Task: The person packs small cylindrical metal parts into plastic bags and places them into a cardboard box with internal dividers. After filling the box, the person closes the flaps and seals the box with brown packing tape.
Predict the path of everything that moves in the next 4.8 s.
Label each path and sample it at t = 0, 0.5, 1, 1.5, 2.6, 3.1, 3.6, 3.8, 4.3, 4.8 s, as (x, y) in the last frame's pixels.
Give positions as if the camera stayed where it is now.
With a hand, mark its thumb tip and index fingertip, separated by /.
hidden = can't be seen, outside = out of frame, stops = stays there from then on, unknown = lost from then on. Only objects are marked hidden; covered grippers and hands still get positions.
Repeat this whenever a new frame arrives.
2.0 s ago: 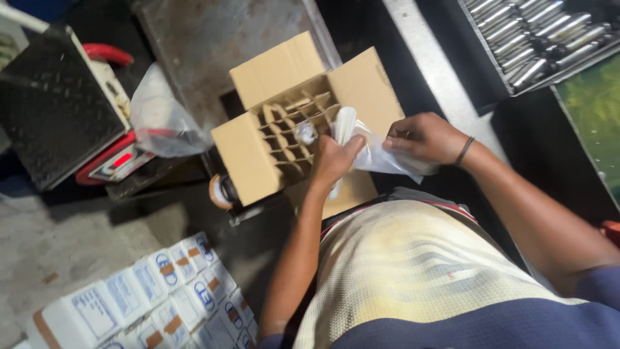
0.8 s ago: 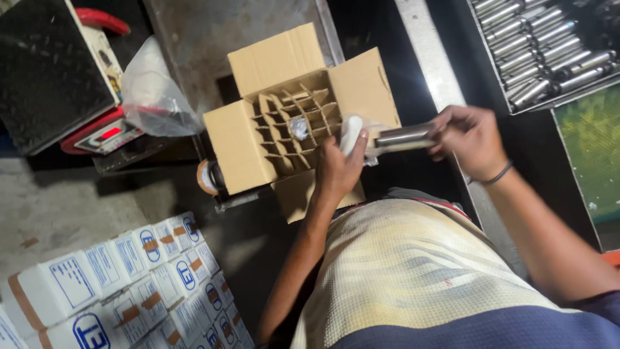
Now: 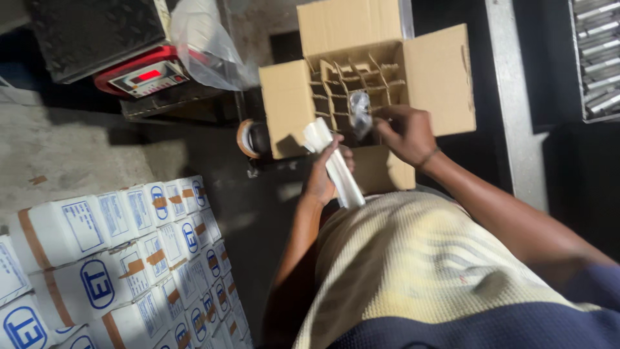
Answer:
white bundle of plastic bags: (334, 163) (385, 129) (438, 98) (445, 111) (348, 160) (379, 139) (435, 106) (440, 117) (462, 121) (455, 125)
clear plastic bag: hidden (426, 127) (439, 113) (453, 119) (382, 100) (386, 98) stops
clear plastic bag: hidden hidden hidden hidden hidden (435, 121) (460, 100) (464, 109) (490, 108) (424, 108)
left hand: (332, 142)/(338, 140) (409, 108)/(411, 114) (455, 100)/(433, 108) (469, 108)/(448, 112) (351, 140)/(355, 132) (398, 114)/(400, 114) (448, 109)/(433, 114) (458, 116)/(442, 121) (486, 115)/(469, 119) (464, 119)/(462, 118)
right hand: (377, 124)/(377, 109) (454, 101)/(451, 104) outside outside (402, 93)/(399, 87) (445, 105)/(442, 113) outside outside outside (474, 116)/(465, 95)

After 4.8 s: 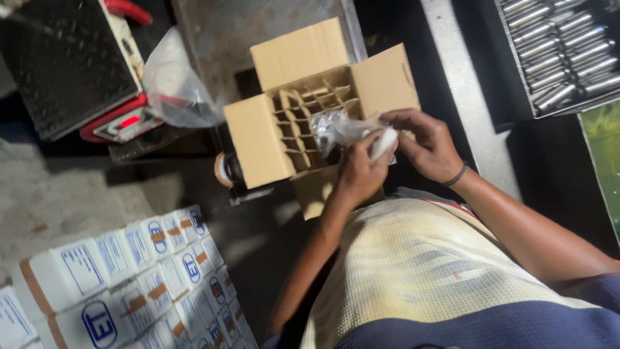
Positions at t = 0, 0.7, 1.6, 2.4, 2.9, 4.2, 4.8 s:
white bundle of plastic bags: (382, 145) (293, 194) (307, 175) (364, 121) (375, 127) (305, 184) (350, 140)
clear plastic bag: (354, 133) (299, 109) (316, 105) stops
shiny metal cylinder: (360, 132) (303, 110) (316, 105) stops
clear plastic bag: hidden hidden hidden (393, 116) (405, 118) (333, 98) (334, 99)
left hand: (387, 140)/(389, 138) (289, 166)/(288, 168) (296, 156)/(297, 147) (379, 121)/(367, 128) (392, 123)/(382, 128) (304, 168)/(314, 163) (372, 123)/(368, 124)
right hand: (399, 135)/(387, 118) (309, 118)/(300, 100) (309, 162)/(311, 151) unknown

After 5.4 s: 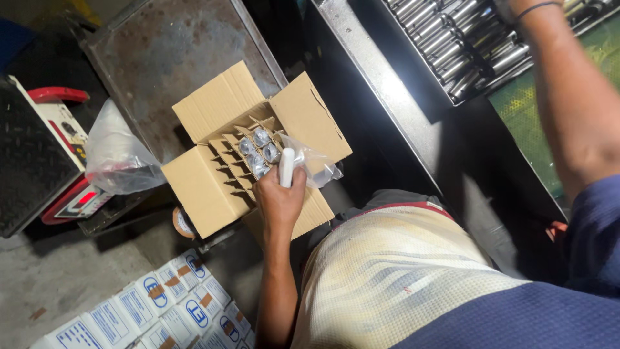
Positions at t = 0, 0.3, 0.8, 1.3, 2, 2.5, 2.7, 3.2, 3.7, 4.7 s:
white bundle of plastic bags: (286, 169) (289, 173) (298, 172) (261, 218) (268, 189) (294, 145) (307, 153) (286, 171) (284, 173) (241, 218)
clear plastic bag: (312, 163) (312, 162) (288, 163) (261, 181) (266, 186) (269, 189) (270, 191) hidden hidden hidden
shiny metal cylinder: hidden hidden (322, 165) (273, 183) (271, 187) (270, 190) (270, 191) hidden hidden hidden
clear plastic bag: hidden hidden hidden hidden hidden (320, 166) (336, 158) (303, 169) (295, 170) (274, 200)
shiny metal cylinder: hidden hidden hidden hidden hidden hidden hidden hidden (379, 106) (290, 191)
left hand: (298, 166)/(291, 171) (302, 166)/(297, 171) (308, 169)/(308, 168) (261, 197)/(260, 189) (264, 166)/(274, 155) (312, 150)/(310, 151) (318, 158)/(312, 157) (298, 168)/(293, 176) (293, 172)/(292, 172) (238, 198)/(246, 196)

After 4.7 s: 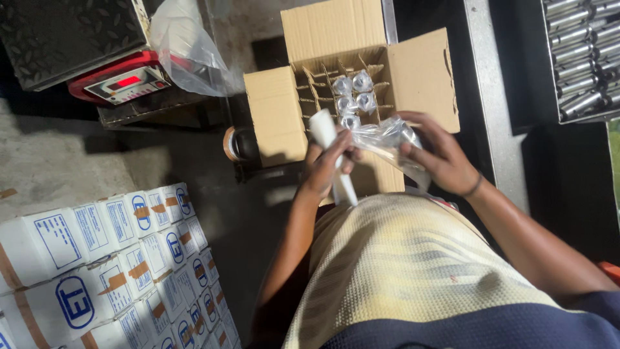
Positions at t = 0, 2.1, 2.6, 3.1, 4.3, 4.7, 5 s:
white bundle of plastic bags: (334, 155) (409, 108) (415, 120) (397, 133) (404, 114) (420, 131) (320, 164)
clear plastic bag: (389, 145) hidden (372, 116) stops
shiny metal cylinder: (399, 143) hidden (372, 116) stops
clear plastic bag: hidden (450, 105) (448, 115) (431, 120) (445, 99) (402, 114) (360, 146)
shiny metal cylinder: hidden hidden hidden hidden (459, 114) (411, 113) (374, 148)
left hand: (343, 132)/(347, 133) (423, 113)/(404, 121) (427, 122)/(411, 130) (411, 135)/(396, 139) (418, 119)/(415, 121) (422, 128)/(424, 126) (323, 138)/(328, 140)

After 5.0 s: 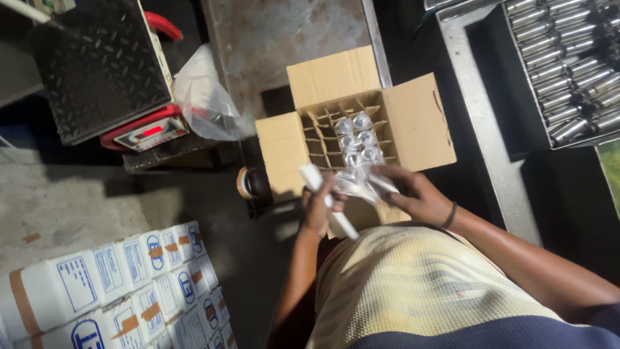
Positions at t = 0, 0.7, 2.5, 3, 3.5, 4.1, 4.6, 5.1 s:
white bundle of plastic bags: (327, 201) (313, 217) (384, 155) (384, 164) (394, 160) (402, 175) (308, 217) (315, 209)
clear plastic bag: (362, 183) (320, 123) (328, 129) stops
shiny metal cylinder: (376, 184) hidden (330, 129) stops
clear plastic bag: hidden hidden (411, 155) (410, 161) (415, 158) (375, 156) (335, 155) (334, 146)
shiny metal cylinder: hidden hidden hidden hidden hidden (386, 156) (346, 156) (344, 152)
left hand: (329, 177)/(334, 179) (311, 193)/(312, 194) (398, 154)/(384, 161) (401, 161)/(387, 168) (407, 158)/(397, 164) (408, 176)/(407, 166) (305, 187)/(307, 195) (313, 193)/(318, 188)
right hand: (387, 189)/(377, 169) (314, 132)/(319, 129) unknown

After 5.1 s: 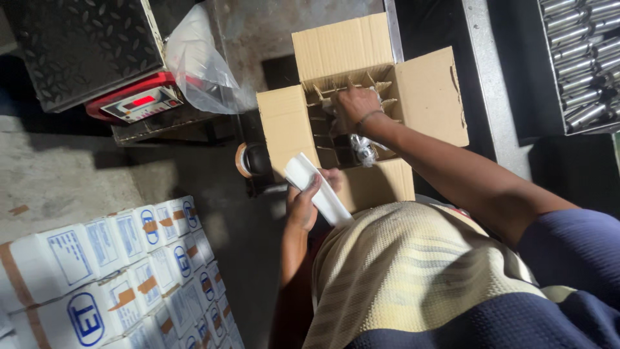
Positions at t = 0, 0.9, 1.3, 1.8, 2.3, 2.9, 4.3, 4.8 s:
white bundle of plastic bags: (318, 190) (377, 145) (366, 168) (440, 138) (399, 134) (404, 131) (322, 187) (317, 181)
shiny metal cylinder: (346, 131) (335, 124) stops
clear plastic bag: hidden (441, 150) (415, 168) (460, 166) (423, 137) (419, 119) (343, 159) hidden
shiny metal cylinder: hidden hidden hidden hidden hidden (452, 130) (345, 159) hidden
left hand: (316, 173)/(321, 168) (395, 135)/(393, 138) (381, 143)/(378, 148) (462, 141)/(453, 142) (413, 134)/(399, 141) (421, 135)/(414, 135) (330, 172)/(314, 155) (322, 159)/(318, 148)
right hand: (330, 131)/(340, 113) (471, 125)/(466, 125) (427, 164)/(424, 169) (473, 153)/(468, 127) (598, 75)/(596, 66) (470, 128)/(471, 128) (361, 165)/(354, 138) (342, 168)/(346, 155)

